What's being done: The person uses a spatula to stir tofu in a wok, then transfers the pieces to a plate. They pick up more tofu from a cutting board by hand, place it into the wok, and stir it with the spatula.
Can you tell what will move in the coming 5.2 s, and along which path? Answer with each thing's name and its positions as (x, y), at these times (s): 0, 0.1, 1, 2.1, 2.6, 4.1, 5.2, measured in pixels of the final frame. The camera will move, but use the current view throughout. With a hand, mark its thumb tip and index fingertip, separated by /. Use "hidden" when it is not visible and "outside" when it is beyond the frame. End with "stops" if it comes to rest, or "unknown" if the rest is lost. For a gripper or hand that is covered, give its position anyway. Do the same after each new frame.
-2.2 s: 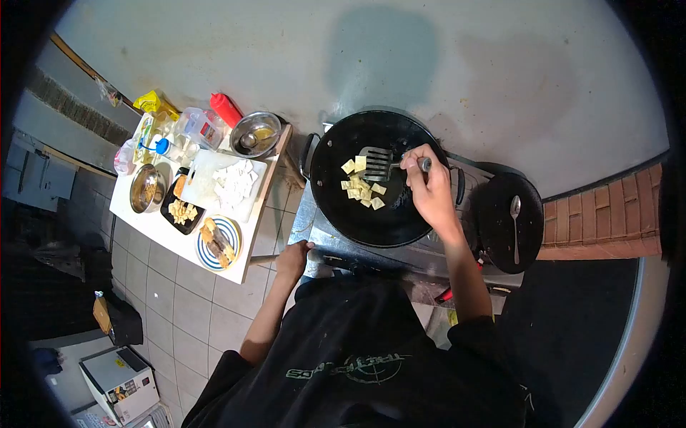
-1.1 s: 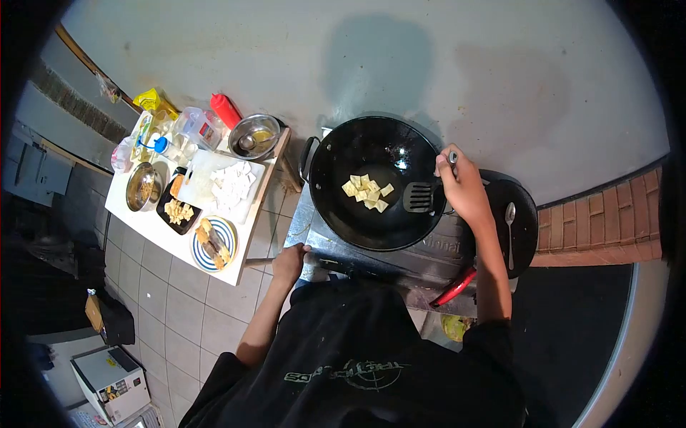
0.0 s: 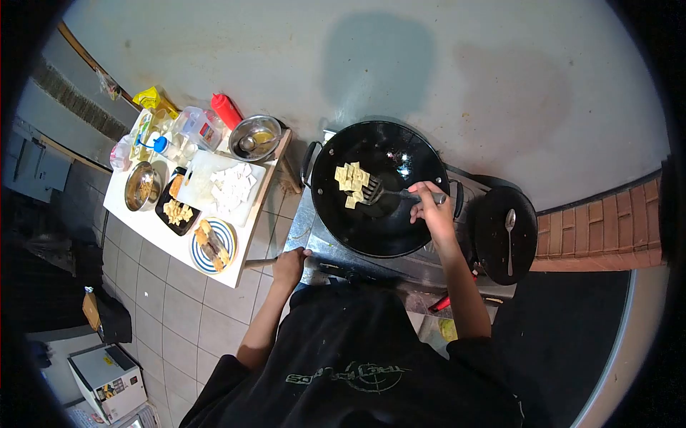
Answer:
slotted metal spatula: (394, 194) (392, 193) (386, 183) (399, 196) (389, 180) (389, 173) (383, 224)
batch of fried tofu pieces: (353, 182) (351, 181) (344, 166) (359, 197) (352, 172) (349, 158) (351, 201)
right hand: (423, 179)/(413, 188) (416, 182)/(406, 190) (415, 177)/(400, 180) (424, 175)/(413, 185) (419, 172)/(406, 176) (424, 170)/(410, 173) (405, 236)/(395, 234)

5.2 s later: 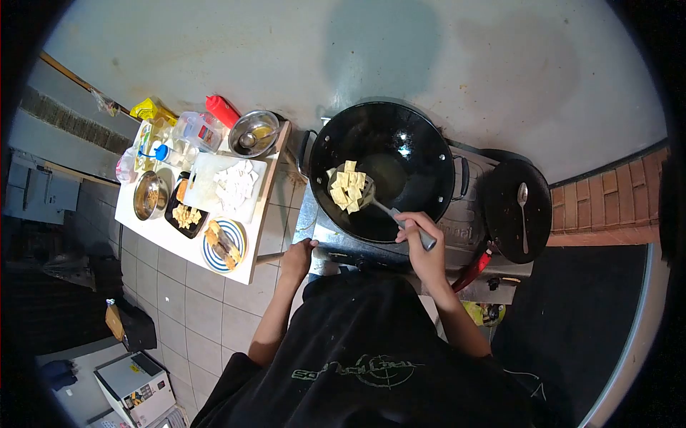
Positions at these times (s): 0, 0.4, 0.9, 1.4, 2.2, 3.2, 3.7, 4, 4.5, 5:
slotted metal spatula: (384, 209) (391, 218) (424, 187) (402, 197) (383, 176) (383, 170) (391, 204) (385, 222) (382, 230) (382, 231)
batch of fried tofu pieces: (347, 187) (356, 199) (396, 171) (368, 180) (346, 162) (340, 155) (350, 190) (350, 196) stops
left hand: (316, 238)/(309, 243) (315, 239)/(309, 242) (315, 238)/(309, 243) (314, 237)/(308, 244) (315, 238)/(309, 243) (313, 239)/(311, 244) (315, 237)/(309, 244) (316, 237)/(309, 244) (295, 222)/(288, 227) (303, 201)/(311, 187)
right hand: (408, 219)/(398, 218) (419, 222)/(408, 222) (444, 186)/(435, 185) (419, 194)/(410, 194) (407, 173)/(396, 175) (415, 166)/(401, 167) (420, 205)/(407, 208) (403, 241)/(399, 233) (393, 256)/(392, 246) (394, 258)/(392, 248)

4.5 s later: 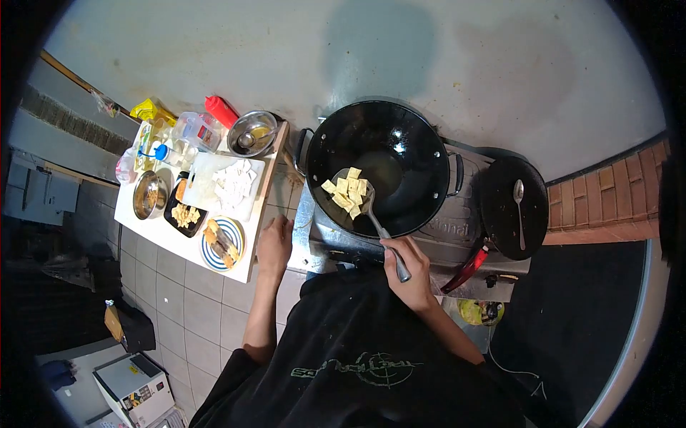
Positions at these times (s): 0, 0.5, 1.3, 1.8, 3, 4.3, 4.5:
left hand: (292, 219)/(285, 224) (300, 196)/(307, 183) (321, 193)/(322, 186) (319, 191)/(316, 185) (309, 241)/(305, 236) (323, 253)/(313, 230) (327, 257)/(313, 230)
right hand: (388, 250)/(387, 240) (389, 252)/(387, 242) (390, 251)/(387, 242) (390, 251)/(387, 241) (376, 238)/(375, 228) (377, 255)/(375, 246) (377, 258)/(376, 248)

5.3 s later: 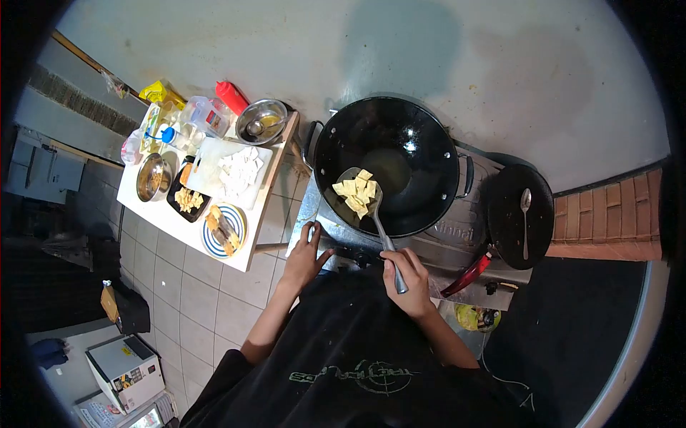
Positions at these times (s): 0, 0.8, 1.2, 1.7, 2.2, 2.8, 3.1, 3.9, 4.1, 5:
slotted metal spatula: (381, 228) (386, 227) (386, 229) (382, 224) (385, 214) (308, 182) (202, 195) (175, 196) (174, 195) (268, 188)
batch of fried tofu pieces: (357, 193) (356, 193) (356, 193) (356, 190) (355, 186) (297, 161) (210, 186) (189, 198) stops
left hand: (331, 249)/(317, 222) (325, 243)/(319, 224) (329, 251)/(318, 228) (324, 251)/(316, 231) (297, 253)/(294, 240) (228, 250)/(230, 245) (177, 254)/(181, 252) (160, 258)/(164, 257) (162, 257)/(165, 256) (208, 208)/(206, 199)
right hand: (388, 261)/(385, 251) (397, 257)/(394, 250) (395, 259)/(393, 250) (397, 249)/(392, 245) (407, 224)/(395, 226) (337, 185)/(325, 193) (203, 187)/(203, 196) (174, 213)/(171, 207) (175, 217)/(171, 211) (276, 244)/(281, 236)

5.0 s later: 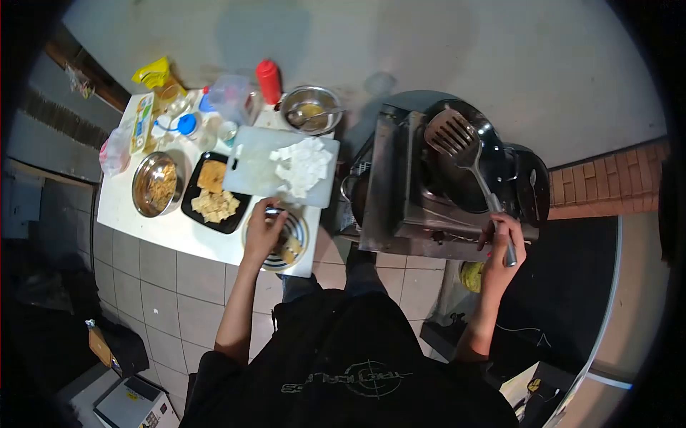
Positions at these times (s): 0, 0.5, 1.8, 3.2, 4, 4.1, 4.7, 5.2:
slotted metal spatula: (480, 180) (493, 194) (487, 189) stops
handful of raw white tofu slices: hidden hidden hidden hidden hidden hidden (285, 175) (271, 173)
left hand: (285, 211)/(277, 200) (347, 235)/(340, 228) (312, 203)/(292, 193) (278, 173)/(274, 158) (281, 168)/(276, 155) (282, 168)/(277, 156) (281, 176)/(277, 165) (272, 169)/(273, 170)
right hand: (500, 222)/(490, 217) (501, 230)/(497, 221) (504, 225)/(508, 214) (327, 157)/(328, 148) (320, 161)/(324, 151) (319, 163)/(322, 154) (316, 157)/(321, 153) (321, 153)/(323, 154)

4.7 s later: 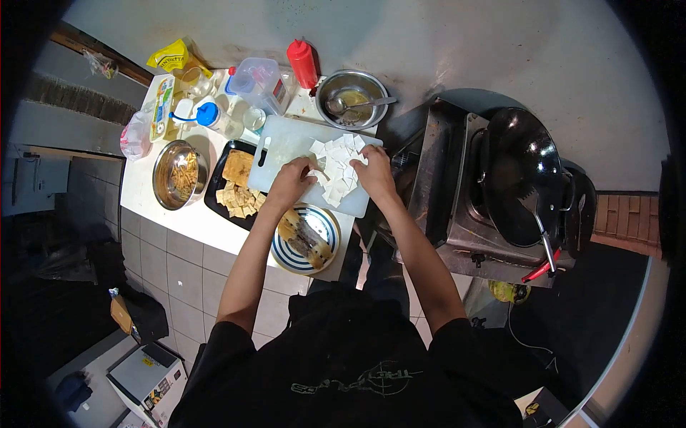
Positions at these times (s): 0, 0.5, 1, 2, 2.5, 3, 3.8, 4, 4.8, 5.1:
handful of raw white tofu slices: (318, 177) (302, 174) (334, 180) (334, 184) (345, 187) (402, 219) (502, 257) (516, 251) (490, 252) (519, 249)
single square tofu slice: hidden hidden hidden hidden (363, 180) (540, 182) (515, 178) stops
single square tofu slice: hidden hidden hidden hidden hidden hidden hidden (541, 255) (544, 184) (563, 195)
left hand: (314, 177)/(310, 165) (304, 170)/(305, 170) (316, 160)/(336, 166) (317, 169)/(334, 168) (352, 191)/(352, 175) (406, 218)/(404, 209) (509, 258)/(505, 247) (525, 250)/(522, 241) (491, 251)/(492, 235) (512, 247)/(518, 230)
right hand: (355, 158)/(362, 153) (362, 154)/(364, 154) (333, 174)/(336, 170) (344, 174)/(345, 167) (366, 175)/(367, 171) (549, 179)/(551, 176) (542, 254)/(543, 240) (535, 255)/(536, 247) (544, 180)/(542, 173) (536, 246)/(534, 236)

